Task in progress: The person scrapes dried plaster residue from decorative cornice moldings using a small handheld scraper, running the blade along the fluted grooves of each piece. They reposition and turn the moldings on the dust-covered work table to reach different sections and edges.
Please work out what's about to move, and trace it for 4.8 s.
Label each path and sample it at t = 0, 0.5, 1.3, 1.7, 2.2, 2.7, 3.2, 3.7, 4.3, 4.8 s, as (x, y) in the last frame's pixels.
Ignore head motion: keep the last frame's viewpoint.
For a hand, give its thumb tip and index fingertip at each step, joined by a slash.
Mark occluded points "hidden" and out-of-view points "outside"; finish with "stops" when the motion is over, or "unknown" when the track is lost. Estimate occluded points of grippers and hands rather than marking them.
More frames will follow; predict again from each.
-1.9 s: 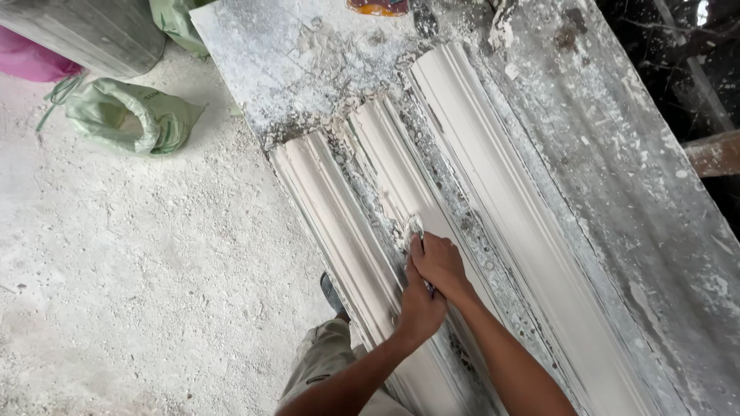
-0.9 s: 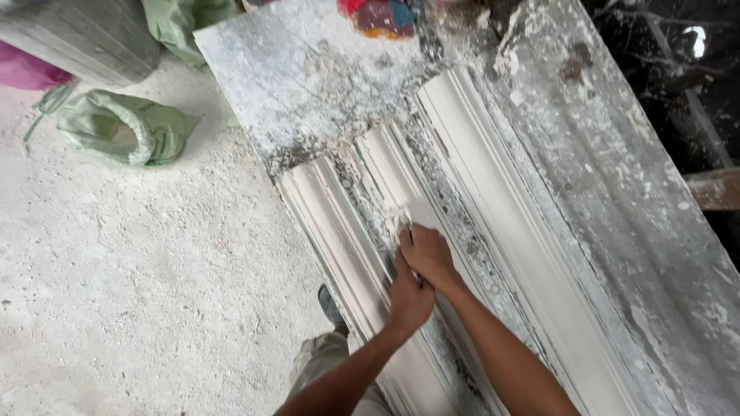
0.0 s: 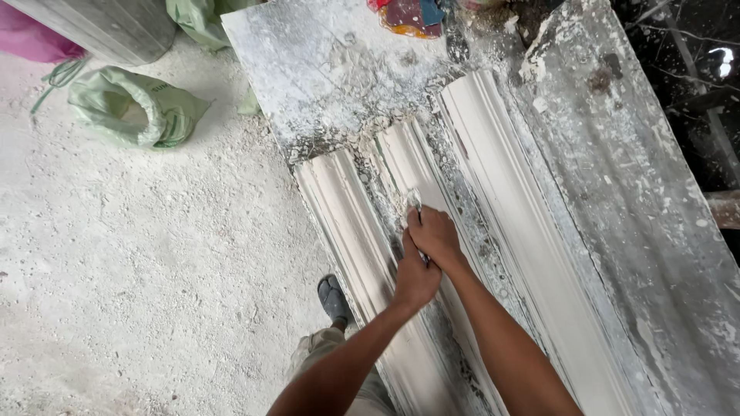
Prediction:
purple-handled metal scraper: (417, 215) (405, 199) (279, 226) (334, 287) (283, 280) (236, 274) (291, 205) (420, 252) (443, 279) (437, 261)
left hand: (434, 250)/(402, 221) (423, 240)/(394, 213) (271, 236)/(279, 224) (346, 285)/(340, 285) (270, 286)/(283, 289) (233, 277)/(237, 278) (279, 229)/(282, 209) (389, 248)/(410, 235) (418, 267)/(430, 277) (412, 249)/(422, 260)
right hand: (406, 202)/(415, 217) (400, 193)/(407, 208) (406, 236)/(394, 234) (414, 291)/(403, 283) (410, 334)/(399, 323) (300, 293)/(299, 291) (400, 332)/(400, 313) (431, 384)/(472, 403) (430, 394)/(469, 411) (431, 392)/(470, 412)

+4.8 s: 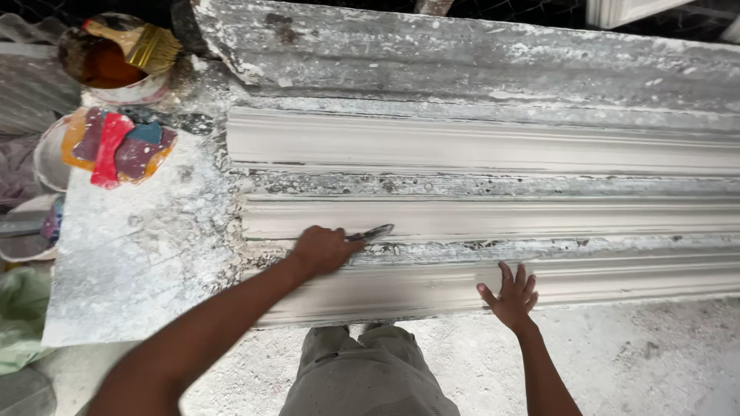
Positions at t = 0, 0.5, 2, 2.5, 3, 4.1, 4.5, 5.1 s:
purple-handled metal scraper: (369, 235) (369, 235) (467, 234) (452, 231) (485, 233) (507, 235) (551, 228) (580, 231)
left hand: (349, 252)/(363, 247) (347, 251)/(361, 244) (448, 252)/(460, 243) (441, 257)/(445, 240) (470, 260)/(477, 243) (496, 254)/(506, 240) (537, 248)/(541, 234) (566, 244)/(571, 235)
right hand: (471, 284)/(499, 258) (471, 285)/(500, 258) (461, 293)/(486, 266) (579, 252)/(592, 238) (574, 254)/(589, 238) (579, 258)/(587, 246) (602, 267)/(604, 257) (659, 252)/(668, 238)

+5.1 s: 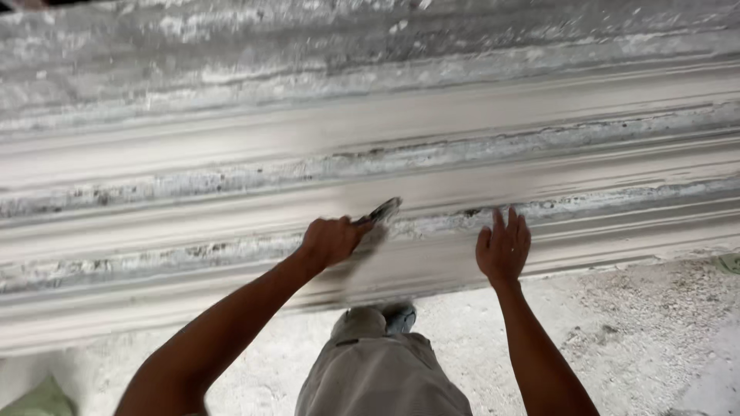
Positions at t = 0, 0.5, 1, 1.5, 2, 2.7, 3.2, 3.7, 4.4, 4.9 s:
purple-handled metal scraper: (378, 214) (436, 209) (442, 208) (407, 211) (471, 202) (460, 206) (494, 199) (534, 196) (565, 195) (588, 194)
left hand: (356, 233)/(371, 220) (416, 229)/(427, 220) (422, 234)/(433, 217) (392, 234)/(404, 221) (447, 217)/(461, 205) (443, 223)/(460, 208) (482, 215)/(494, 204) (518, 213)/(528, 204) (551, 214)/(557, 205) (569, 215)/(578, 203)
right hand: (487, 227)/(497, 208) (488, 227)/(499, 207) (483, 229)/(501, 210) (606, 209)/(617, 189) (603, 207)/(611, 185) (601, 210)/(612, 188) (633, 210)/(640, 188) (690, 192)/(704, 173) (695, 193)/(710, 174) (697, 194)/(710, 175)

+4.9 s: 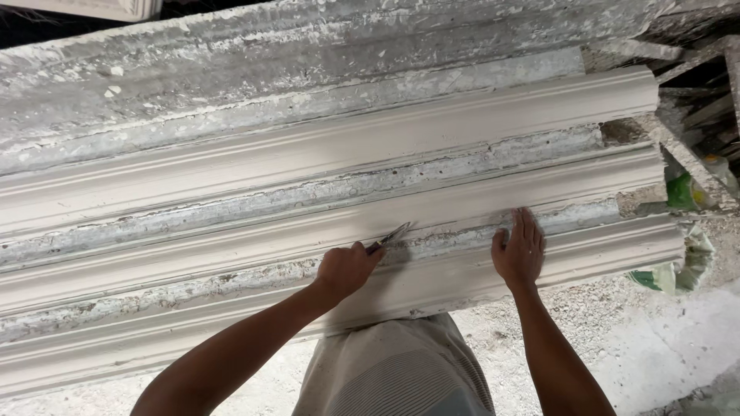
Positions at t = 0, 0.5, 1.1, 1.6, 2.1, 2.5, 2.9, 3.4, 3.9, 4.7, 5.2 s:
purple-handled metal scraper: (388, 238) (419, 229) (434, 229) (476, 221) (482, 224) (493, 223) (505, 222) (552, 213) (558, 209) (575, 199) (579, 203)
left hand: (365, 263)/(381, 247) (404, 250)/(420, 236) (424, 250)/(430, 239) (462, 244)/(470, 232) (465, 247)/(475, 233) (476, 249)/(485, 235) (492, 242)/(498, 229) (550, 227)/(534, 227) (550, 231)/(553, 219) (561, 224)/(559, 215) (568, 226)/(572, 212)
right hand: (503, 232)/(516, 211) (500, 236)/(514, 213) (592, 213)/(608, 189) (596, 212)/(609, 190) (596, 214)/(609, 189) (598, 213)/(611, 189) (597, 216)/(609, 191) (597, 215)/(609, 191) (593, 213)/(610, 189) (616, 199)/(628, 179) (618, 200)/(624, 181)

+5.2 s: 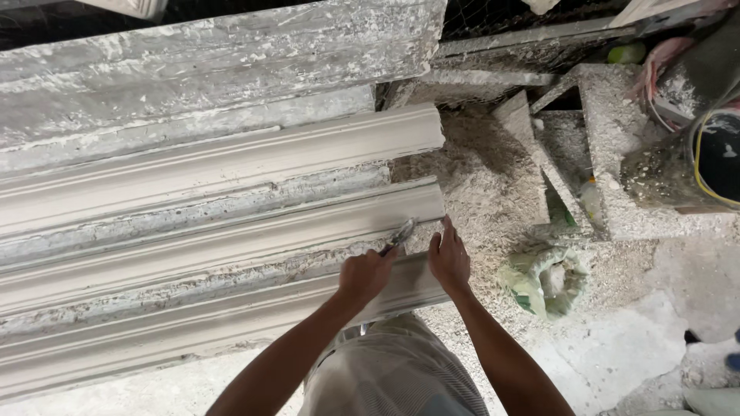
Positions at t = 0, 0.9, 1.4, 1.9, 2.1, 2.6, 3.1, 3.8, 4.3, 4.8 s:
purple-handled metal scraper: (398, 237) (430, 230) (290, 283) (185, 395) outside outside outside outside outside outside
left hand: (384, 261)/(393, 246) (423, 250)/(429, 242) (297, 306)/(269, 289) (209, 405)/(194, 406) outside outside outside outside outside outside
right hand: (437, 234)/(447, 214) (444, 234)/(455, 212) (378, 251)/(369, 236) (199, 345)/(191, 345) (142, 402)/(137, 400) outside outside outside outside outside

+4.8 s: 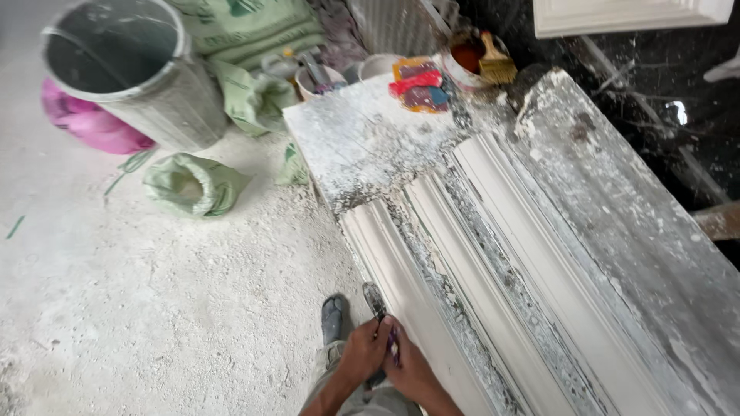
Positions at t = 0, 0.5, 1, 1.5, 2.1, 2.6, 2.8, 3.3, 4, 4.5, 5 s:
purple-handled metal scraper: (378, 309) (406, 279) (422, 295) (405, 272) (415, 283) (427, 296) (411, 266) (418, 282) (413, 269) (394, 232) (381, 272)
left hand: (387, 318)/(385, 333) (384, 282)/(396, 254) (406, 287)/(405, 281) (391, 268)/(391, 260) (398, 279)/(396, 265) (402, 279)/(400, 266) (397, 271)/(397, 257) (395, 265)/(395, 252) (390, 254)/(388, 241) (380, 229)/(382, 215) (380, 285)/(382, 287)
right hand: (384, 353)/(389, 316) (406, 300)/(416, 278) (424, 310)/(424, 291) (407, 289)/(410, 270) (417, 300)/(420, 283) (421, 299)/(420, 275) (419, 288)/(416, 270) (416, 290)/(415, 272) (408, 270)/(407, 252) (394, 240)/(398, 224) (393, 357)/(401, 328)

